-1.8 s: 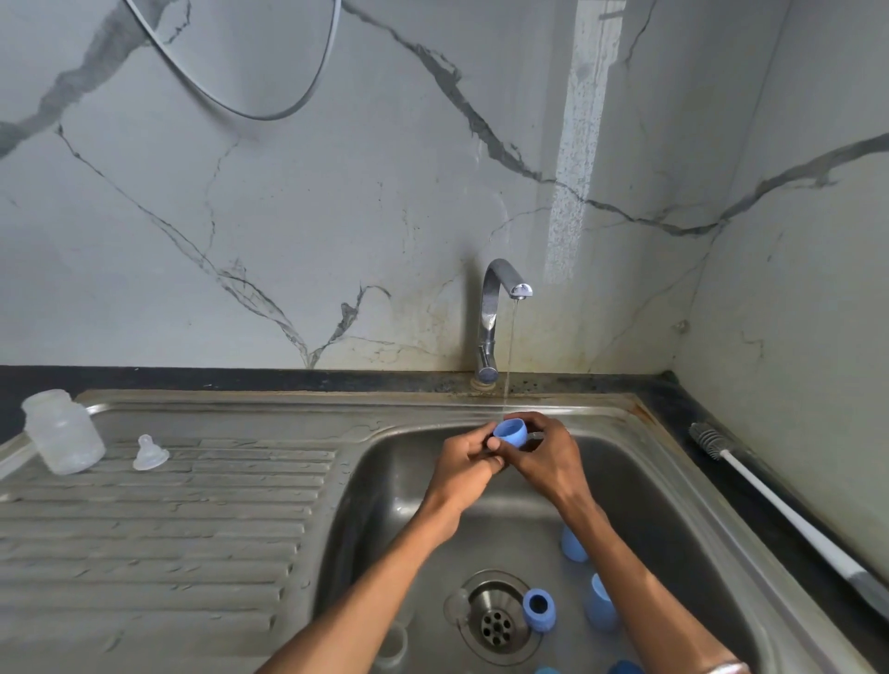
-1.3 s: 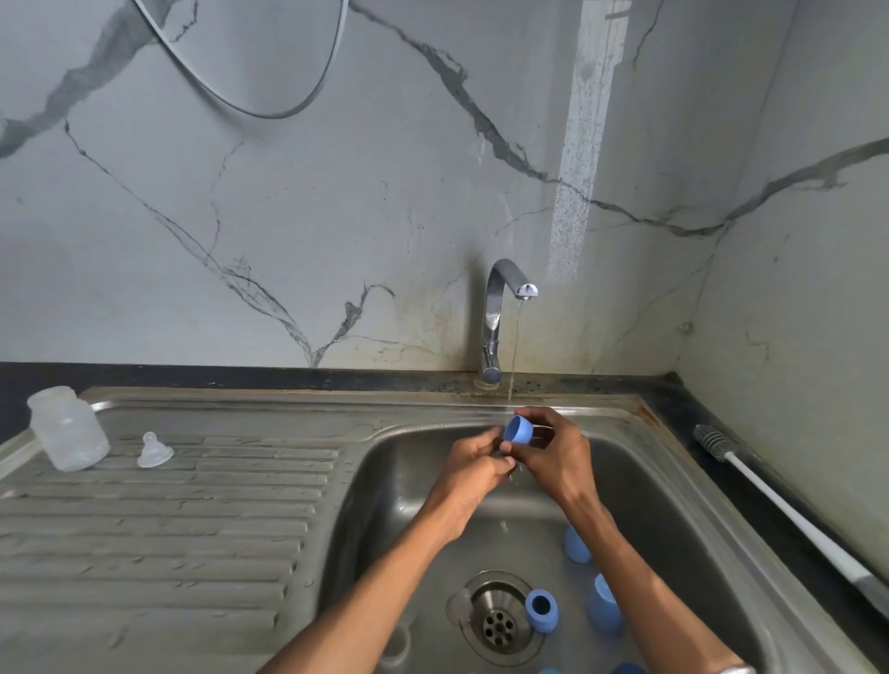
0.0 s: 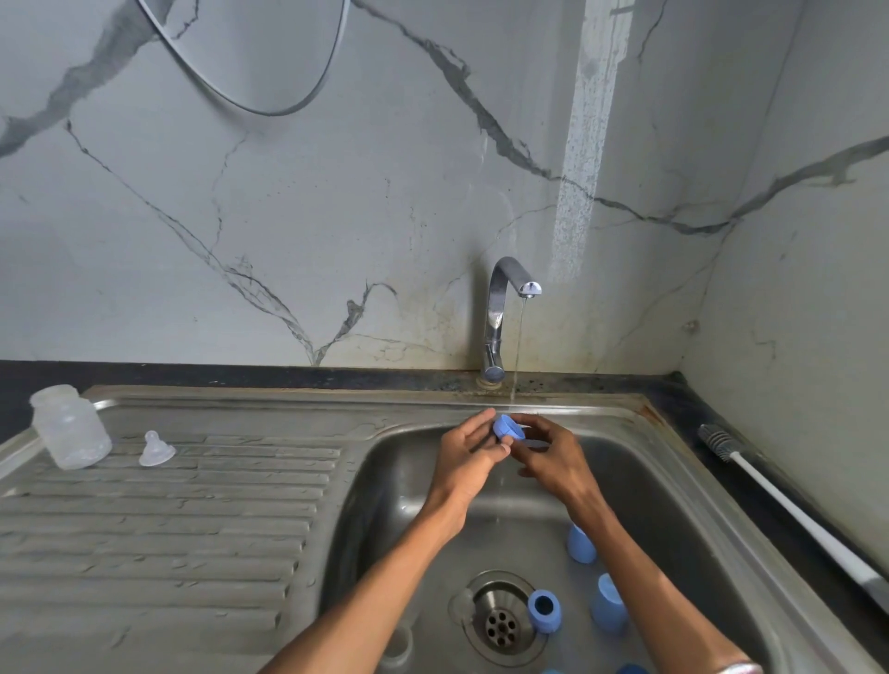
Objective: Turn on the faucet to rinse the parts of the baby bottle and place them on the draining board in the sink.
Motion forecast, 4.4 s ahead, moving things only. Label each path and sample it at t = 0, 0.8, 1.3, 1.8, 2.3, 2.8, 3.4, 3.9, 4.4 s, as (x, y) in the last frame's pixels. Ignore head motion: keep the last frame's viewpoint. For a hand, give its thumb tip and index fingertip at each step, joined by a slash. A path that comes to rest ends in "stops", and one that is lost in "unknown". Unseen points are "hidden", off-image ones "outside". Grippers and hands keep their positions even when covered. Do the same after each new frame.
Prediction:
blue bottle collar ring: (508, 428) (511, 427) (499, 436) (345, 439) (231, 448) stops
light blue bottle cap: (581, 545) (581, 545) (581, 545) (581, 545) (581, 545) (581, 545) (581, 545) (583, 540) (535, 474)
left hand: (506, 454)/(494, 417) (501, 448)/(500, 413) (468, 440)/(484, 419) (268, 471)/(285, 480) (88, 489)/(102, 475) (182, 473)/(192, 464) (512, 469)/(503, 447) (545, 503)/(550, 486) (495, 489)/(503, 472)
right hand: (505, 439)/(510, 417) (498, 438)/(518, 417) (491, 444)/(501, 422) (325, 461)/(343, 437) (206, 461)/(228, 441) (289, 470)/(303, 436) (566, 492)/(560, 482) (591, 536)/(589, 510) (541, 477)/(553, 457)

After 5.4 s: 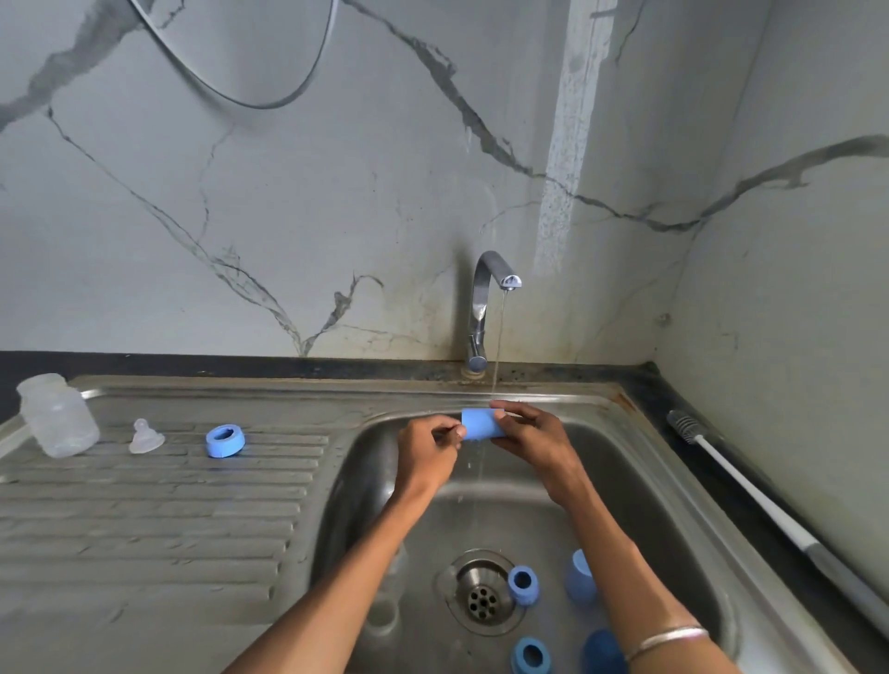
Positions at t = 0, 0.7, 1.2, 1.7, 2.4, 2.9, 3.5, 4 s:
left hand: (458, 434)/(467, 437) (468, 433)/(473, 421) (466, 428)/(469, 418) (461, 440)/(463, 432) (472, 434)/(483, 436) (480, 435)/(483, 425) (468, 437)/(464, 402) (477, 451)/(492, 408)
right hand: (494, 416)/(492, 408) (492, 426)/(497, 419) (493, 416)/(498, 409) (477, 423)/(488, 406) (490, 412)/(484, 408) (489, 400)/(484, 414) (504, 402)/(492, 415) (487, 431)/(493, 414)

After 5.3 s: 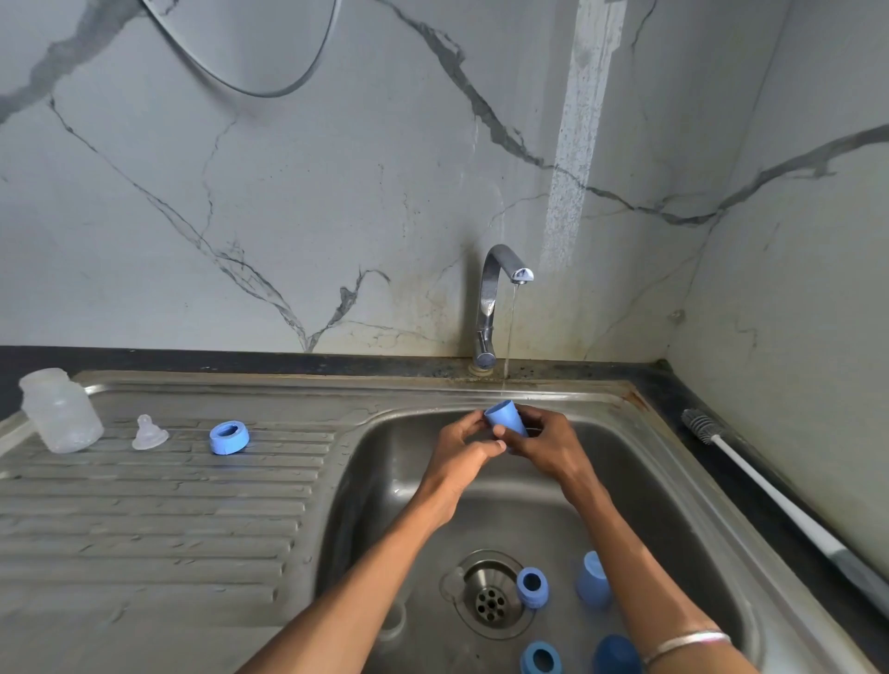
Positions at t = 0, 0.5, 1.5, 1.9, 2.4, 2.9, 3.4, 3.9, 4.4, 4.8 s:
light blue bottle cap: (506, 420) (504, 416) (480, 412) (487, 414) (498, 418) (492, 427) (488, 431) (360, 420) (292, 426) (291, 426)
left hand: (506, 450)/(509, 417) (507, 457)/(515, 417) (490, 435)/(469, 396) (492, 436)/(483, 402) (502, 449)/(488, 401) (474, 434)/(481, 420) (472, 440)/(472, 411) (305, 458)/(323, 431) (185, 482)/(208, 452) (198, 484)/(216, 471)
right hand: (493, 428)/(501, 410) (501, 437)/(509, 408) (489, 439)/(494, 401) (491, 430)/(497, 408) (493, 447)/(501, 414) (473, 447)/(495, 422) (480, 453)/(493, 427) (354, 440)/(360, 395) (289, 443)/(290, 407) (282, 454)/(297, 409)

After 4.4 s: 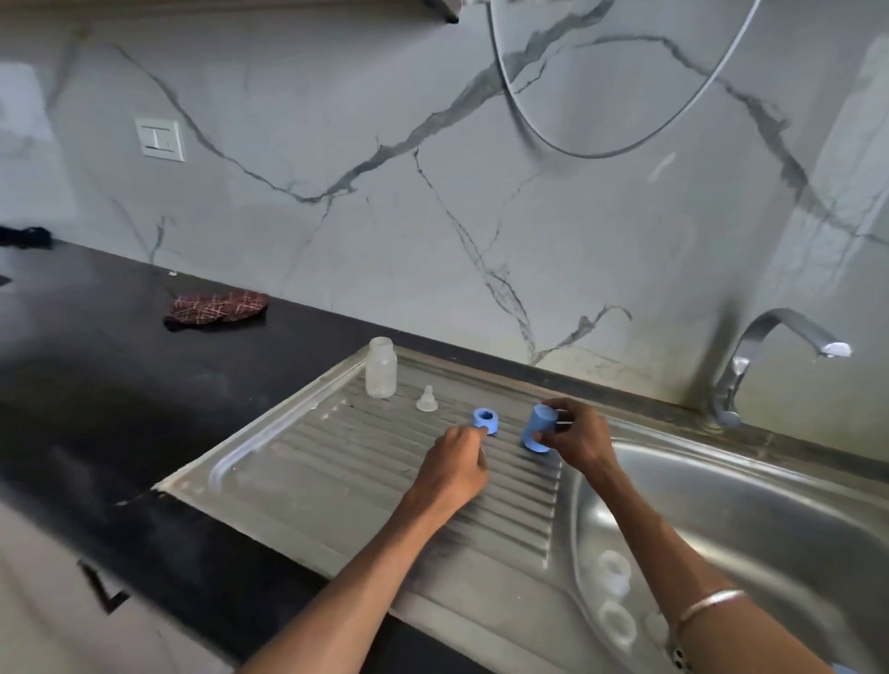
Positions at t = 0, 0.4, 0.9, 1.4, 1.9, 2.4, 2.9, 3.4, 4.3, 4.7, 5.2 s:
clear baby bottle with colorful print: (613, 573) (613, 573) (613, 573) (650, 568) (688, 563) (771, 502) (768, 485) (771, 495) (775, 493) (765, 496) (745, 483)
left hand: (472, 448)/(482, 430) (480, 452)/(488, 446) (582, 493)/(602, 481) (619, 572)/(630, 539) (683, 540)/(679, 524) (745, 484)/(743, 460) (720, 473)/(727, 469) (735, 481)/(733, 467) (730, 483)/(727, 453) (726, 475)/(727, 457) (707, 462)/(711, 441)
right hand: (540, 442)/(542, 412) (531, 449)/(544, 415) (661, 513)/(650, 498) (689, 585)/(672, 566) (700, 577)/(689, 531) (754, 512)/(769, 488) (763, 487)/(779, 476) (790, 486)/(783, 485) (814, 486)/(786, 494) (800, 484)/(770, 499) (783, 485)/(753, 492)

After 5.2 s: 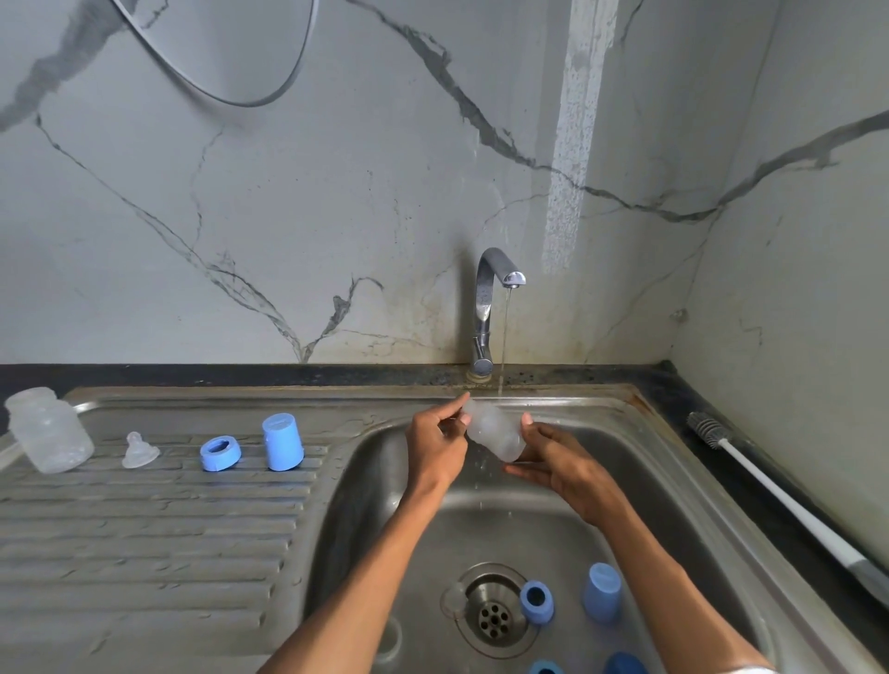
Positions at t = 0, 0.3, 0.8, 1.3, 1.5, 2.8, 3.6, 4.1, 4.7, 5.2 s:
left hand: (462, 418)/(463, 395) (461, 418)/(461, 396) (463, 413)/(460, 395) (453, 411)/(451, 391) (451, 412)/(450, 389) (481, 419)/(482, 411) (499, 438)/(502, 408) (492, 426)/(497, 395) (482, 421)/(483, 419) (468, 405)/(478, 423)
right hand: (518, 419)/(505, 432) (508, 430)/(501, 435) (506, 429)/(501, 429) (499, 428)/(499, 427) (507, 417)/(494, 428) (489, 428)/(507, 404) (487, 437)/(510, 404) (495, 437)/(509, 405) (507, 417)/(512, 406) (506, 424)/(515, 404)

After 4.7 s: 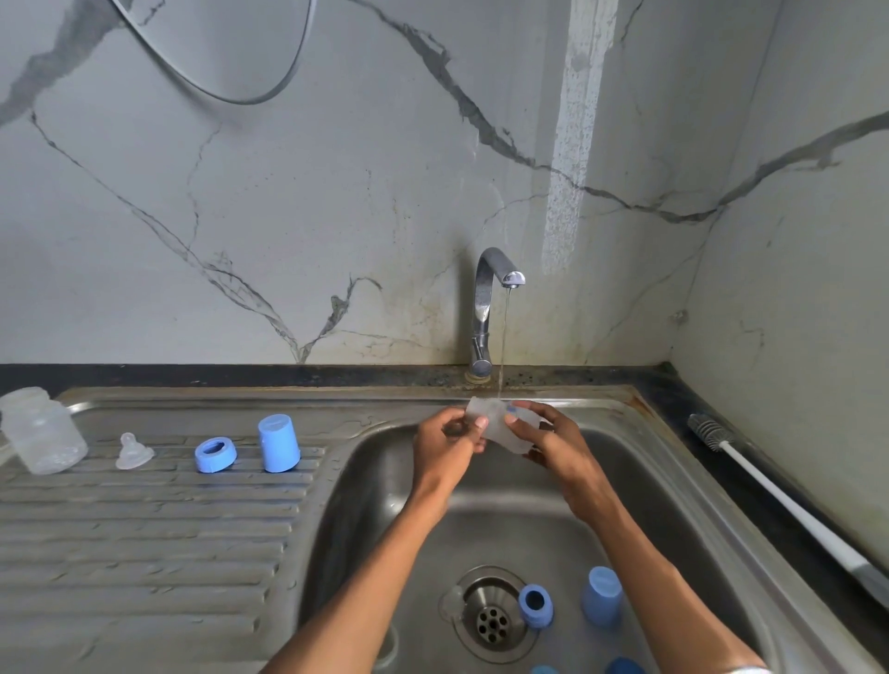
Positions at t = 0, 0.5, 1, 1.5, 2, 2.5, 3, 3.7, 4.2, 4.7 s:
clear baby bottle with colorful print: (503, 424) (498, 417) (492, 415) (484, 421) (496, 426) (487, 429) (484, 431) (473, 432) (248, 449) outside
left hand: (481, 423)/(482, 421) (466, 406)/(477, 424) (463, 411)/(468, 410) (456, 405)/(464, 415) (469, 440)/(491, 449) (469, 403)/(484, 421) (473, 422)/(477, 426) (414, 441)/(420, 472) (144, 467)/(163, 466) outside
right hand: (506, 418)/(511, 408) (505, 426)/(514, 406) (507, 420)/(508, 405) (498, 415)/(507, 404) (491, 424)/(505, 402) (476, 444)/(509, 399) (492, 435)/(510, 406) (459, 450)/(484, 406) (236, 472)/(264, 419) outside/(14, 443)

